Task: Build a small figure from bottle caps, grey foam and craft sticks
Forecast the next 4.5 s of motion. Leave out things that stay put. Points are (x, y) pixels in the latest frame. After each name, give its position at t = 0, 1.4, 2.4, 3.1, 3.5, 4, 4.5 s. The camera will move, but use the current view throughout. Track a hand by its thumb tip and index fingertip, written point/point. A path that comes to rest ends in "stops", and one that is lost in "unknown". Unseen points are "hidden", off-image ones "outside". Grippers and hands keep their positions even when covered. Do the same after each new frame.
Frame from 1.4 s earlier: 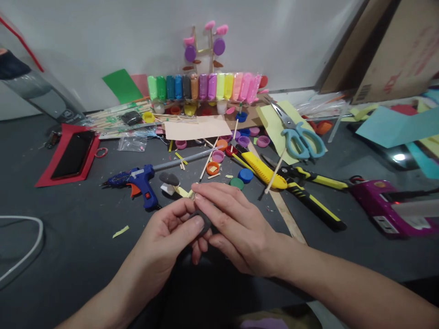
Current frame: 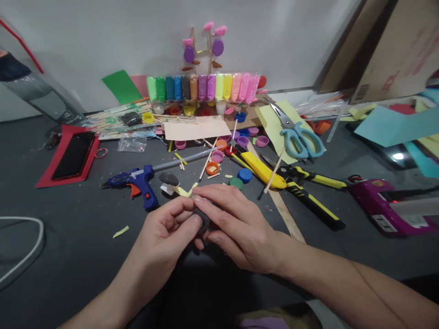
grey foam ring: (202, 222) (204, 225) (211, 220) (207, 218) (208, 218) (210, 220) (209, 225)
left hand: (206, 213)/(211, 210) (207, 217)/(213, 216) (198, 206)/(217, 205) (204, 207)/(216, 199) (208, 205)/(220, 198) (210, 209)/(222, 206) (206, 205)/(212, 242)
right hand: (208, 234)/(195, 203) (209, 223)/(191, 204) (212, 232)/(203, 207) (212, 228)/(209, 224) (214, 222)/(207, 228) (216, 221)/(210, 207) (214, 219)/(206, 217)

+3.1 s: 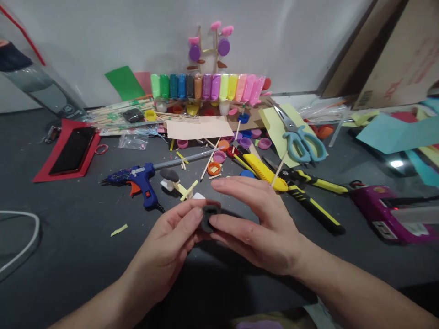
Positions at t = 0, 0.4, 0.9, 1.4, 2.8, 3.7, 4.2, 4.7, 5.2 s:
grey foam ring: (209, 219) (210, 220) (213, 221) (211, 226) (205, 221) (200, 221) (199, 217) (205, 219) (220, 243)
left hand: (207, 208)/(219, 200) (210, 206)/(223, 200) (212, 210)/(224, 207) (209, 206)/(213, 244) (211, 213)/(217, 216) (208, 208)/(211, 220) (205, 208)/(210, 208) (214, 209)/(218, 205) (228, 244)/(228, 218)
right hand: (215, 229)/(212, 225) (216, 224)/(210, 229) (220, 223)/(213, 208) (217, 221)/(209, 218) (218, 232)/(201, 205) (208, 238)/(198, 204) (223, 218)/(211, 185) (231, 193)/(217, 189) (224, 248)/(212, 235)

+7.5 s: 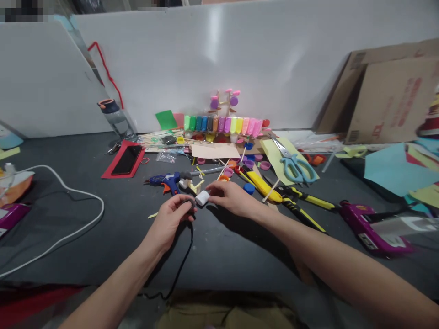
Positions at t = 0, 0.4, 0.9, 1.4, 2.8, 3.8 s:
grey foam ring: (191, 205) (196, 206) (198, 212) (197, 219) (196, 214) (202, 227)
bottle cap and craft stick figure: (196, 191) (201, 197) (206, 200) (205, 209) (203, 196) (214, 222)
left hand: (196, 200)/(195, 200) (202, 202)/(201, 202) (201, 207)/(200, 207) (200, 214)/(199, 216) (201, 212)/(200, 212) (203, 222)/(209, 227)
right hand: (209, 200)/(205, 194) (213, 212)/(213, 212) (210, 205)/(209, 208) (209, 220)/(199, 212) (211, 210)/(211, 202) (220, 220)/(215, 211)

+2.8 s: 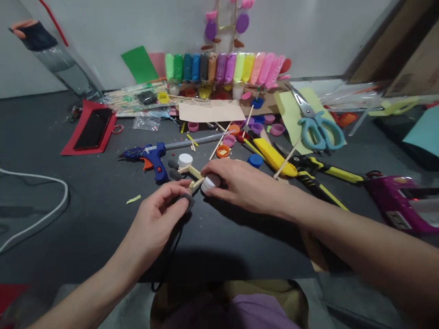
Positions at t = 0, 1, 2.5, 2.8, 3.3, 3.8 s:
grey foam ring: (185, 200) (188, 224) (196, 218) stops
bottle cap and craft stick figure: (195, 174) (206, 208) (212, 217) stops
left hand: (192, 198)/(190, 197) (193, 216)/(201, 223) (198, 220)/(199, 222) (201, 216)/(197, 223) (201, 214)/(195, 226) (201, 214)/(195, 228)
right hand: (207, 191)/(206, 181) (218, 204)/(211, 193) (205, 211)/(208, 220) (206, 209)/(209, 220) (208, 210)/(209, 221) (209, 209)/(212, 222)

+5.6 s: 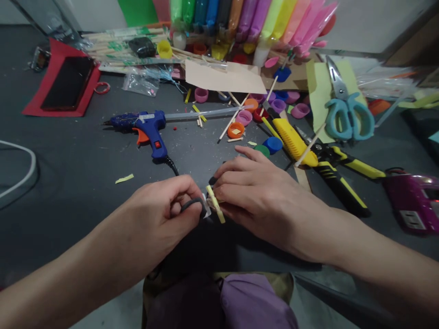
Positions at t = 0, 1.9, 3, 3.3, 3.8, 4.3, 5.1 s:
grey foam ring: (195, 207) (196, 155) hidden hidden hidden hidden hidden
bottle cap and craft stick figure: (215, 202) (219, 182) (231, 133) (243, 124) (226, 137) (224, 135) (227, 141)
yellow utility knife: (292, 140) (292, 140) (292, 140) (285, 131) (344, 132) (310, 139) (301, 143)
right hand: (218, 197)/(221, 209) (355, 166)/(352, 163) (320, 121)/(319, 129) (294, 138)/(301, 137) (366, 128)/(338, 118) (342, 136)/(309, 140) (336, 131)/(330, 164)

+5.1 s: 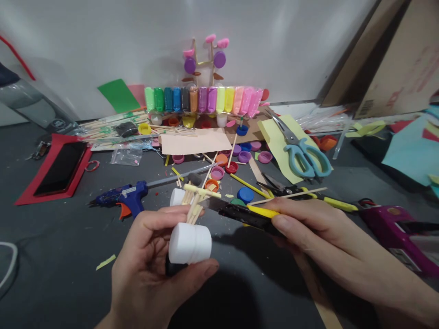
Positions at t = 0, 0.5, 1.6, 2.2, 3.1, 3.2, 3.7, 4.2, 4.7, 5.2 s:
bottle cap and craft stick figure: (191, 220) (188, 219) (187, 215) (188, 212) (187, 209) (186, 208) (185, 207) (183, 206) (152, 189) (142, 188)
yellow utility knife: (254, 215) (248, 223) (247, 216) (246, 217) (249, 218) (248, 217) (246, 215) (256, 210) (281, 167) (310, 189)
left hand: (210, 255)/(184, 221) (205, 252)/(178, 222) (208, 250)/(181, 219) (211, 248)/(180, 220) (207, 237)/(181, 212) (207, 237)/(180, 211) (207, 234)/(180, 212) (203, 230)/(174, 208) (132, 185)/(151, 179) (136, 196)/(139, 190)
right hand: (270, 213)/(279, 239) (262, 220)/(277, 250) (261, 222)/(250, 219) (261, 221)/(254, 223) (263, 228)/(255, 216) (263, 229)/(254, 214) (260, 222)/(250, 210) (270, 212)/(258, 204) (284, 172)/(284, 168) (201, 216)/(208, 216)

